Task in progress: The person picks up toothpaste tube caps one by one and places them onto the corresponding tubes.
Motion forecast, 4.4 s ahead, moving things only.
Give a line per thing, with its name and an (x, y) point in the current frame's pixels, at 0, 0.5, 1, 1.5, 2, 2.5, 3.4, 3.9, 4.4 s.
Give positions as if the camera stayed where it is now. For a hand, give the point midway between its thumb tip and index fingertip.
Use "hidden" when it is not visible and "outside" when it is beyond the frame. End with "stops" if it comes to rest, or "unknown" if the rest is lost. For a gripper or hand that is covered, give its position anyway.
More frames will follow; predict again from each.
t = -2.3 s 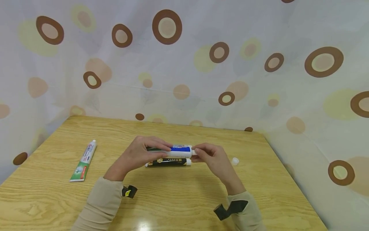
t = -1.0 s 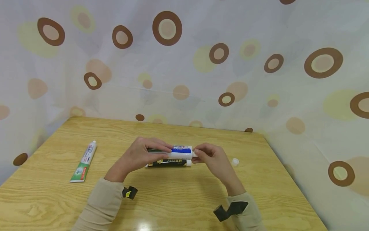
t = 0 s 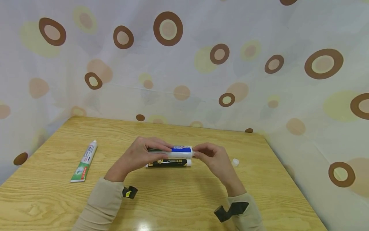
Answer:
blue and green toothpaste tube: (170, 153) (171, 153) (171, 155) (170, 158) (170, 163) (169, 168) (168, 175) (169, 177) (168, 180)
small white toothpaste cap: (194, 153) (195, 153) (194, 155) (194, 158) (194, 163) (193, 168) (193, 175) (193, 176) (194, 182)
left hand: (175, 153) (175, 154) (175, 155) (175, 157) (175, 162) (176, 167) (176, 175) stops
right hand: (197, 150) (198, 150) (199, 151) (196, 155) (195, 159) (196, 164) (196, 169) stops

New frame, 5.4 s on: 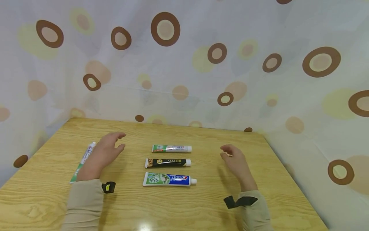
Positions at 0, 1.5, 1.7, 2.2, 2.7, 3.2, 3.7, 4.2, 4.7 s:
white and green toothpaste tube: (83, 162) (90, 161) (92, 159) (92, 153) (95, 145) (101, 142) (116, 136) (125, 135) (133, 137)
white toothpaste cap: hidden (233, 161) (233, 161) (232, 162) (232, 162) (232, 162) (230, 159) (226, 155) (221, 153)
left hand: (133, 139) (100, 150) (102, 150) (103, 147) (106, 140) (112, 138) (125, 134) (133, 135) (140, 137)
right hand: (224, 149) (233, 158) (233, 158) (233, 159) (234, 159) (234, 160) (232, 157) (225, 152) (221, 151)

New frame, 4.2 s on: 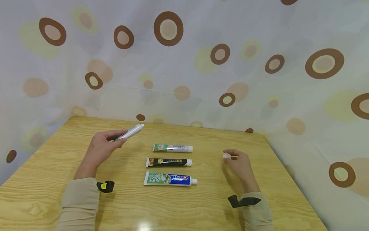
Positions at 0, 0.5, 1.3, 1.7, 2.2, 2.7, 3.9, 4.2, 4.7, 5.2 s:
white and green toothpaste tube: (127, 135) (135, 137) (148, 139) (155, 144) (163, 150) (167, 152) (169, 154) stops
white toothpaste cap: (227, 155) (222, 154) (213, 150) (208, 150) (203, 150) (197, 152) (192, 154) stops
left hand: (134, 134) (142, 136) (153, 140) (161, 145) (167, 150) (171, 153) stops
right hand: (226, 152) (221, 152) (216, 147) (211, 147) (206, 148) (200, 150) (195, 151) stops

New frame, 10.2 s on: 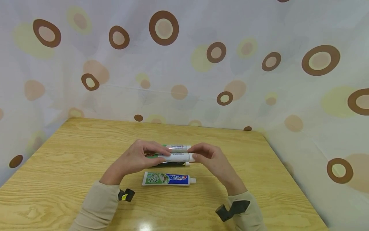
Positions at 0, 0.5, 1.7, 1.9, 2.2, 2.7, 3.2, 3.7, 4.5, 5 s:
white and green toothpaste tube: (168, 157) (167, 157) (168, 157) (168, 157) (168, 157) (168, 157) (169, 157) (169, 157) (169, 163) (170, 176)
white toothpaste cap: (192, 157) (192, 157) (192, 156) (192, 156) (192, 157) (192, 157) (193, 157) (194, 158) (195, 162) (196, 176)
left hand: (173, 156) (173, 156) (173, 156) (173, 156) (173, 155) (173, 158) (174, 158) (174, 155) (167, 163) (168, 177)
right hand: (195, 151) (194, 152) (194, 153) (194, 152) (194, 152) (194, 153) (195, 153) (196, 152) (197, 158) (197, 171)

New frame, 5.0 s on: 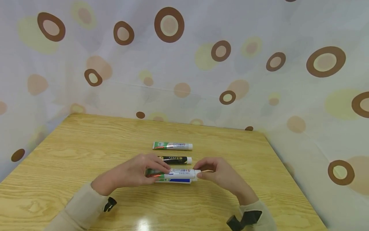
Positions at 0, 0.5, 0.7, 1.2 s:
white and green toothpaste tube: (172, 174) (171, 187) (171, 189) (171, 193)
white toothpaste cap: (198, 174) (196, 186) (196, 190) (194, 193)
left hand: (170, 174) (169, 186) (168, 190) (169, 192)
right hand: (199, 169) (196, 181) (196, 185) (194, 189)

